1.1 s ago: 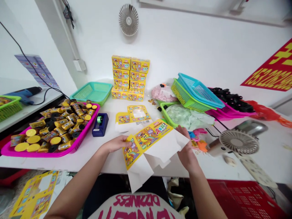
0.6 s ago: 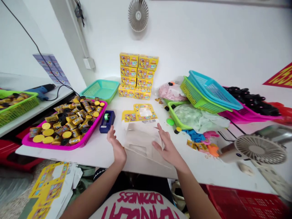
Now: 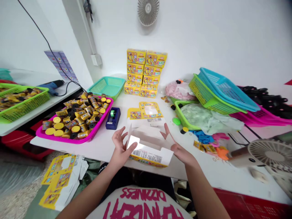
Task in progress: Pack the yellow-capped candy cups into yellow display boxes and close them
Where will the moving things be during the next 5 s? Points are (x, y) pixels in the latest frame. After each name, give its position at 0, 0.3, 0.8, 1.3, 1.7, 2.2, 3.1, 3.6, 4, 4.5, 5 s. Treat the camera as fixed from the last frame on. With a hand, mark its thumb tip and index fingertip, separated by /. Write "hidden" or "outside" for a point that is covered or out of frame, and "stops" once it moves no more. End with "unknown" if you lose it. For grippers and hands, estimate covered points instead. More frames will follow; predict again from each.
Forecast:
yellow cardboard display box: (149, 148) (148, 147) (150, 150) (148, 151) (151, 152) (152, 151) (152, 148) (154, 151) (160, 148) (145, 142) (145, 143)
left hand: (134, 143)/(122, 132) (134, 144)/(129, 131) (146, 161)/(142, 141) (146, 164)/(145, 147) (146, 164)/(145, 142) (147, 165)/(137, 141) (147, 161)/(139, 142) (149, 167)/(138, 137) (137, 181)/(130, 142) (128, 156)/(129, 132) (128, 157)/(131, 133)
right hand: (175, 142)/(166, 125) (166, 145)/(167, 126) (165, 152)/(161, 141) (156, 158)/(152, 145) (172, 140)/(159, 147) (150, 143)/(141, 133) (150, 151)/(140, 140) (173, 131)/(161, 138) (180, 143)/(174, 135) (158, 157)/(163, 140) (159, 158)/(160, 140)

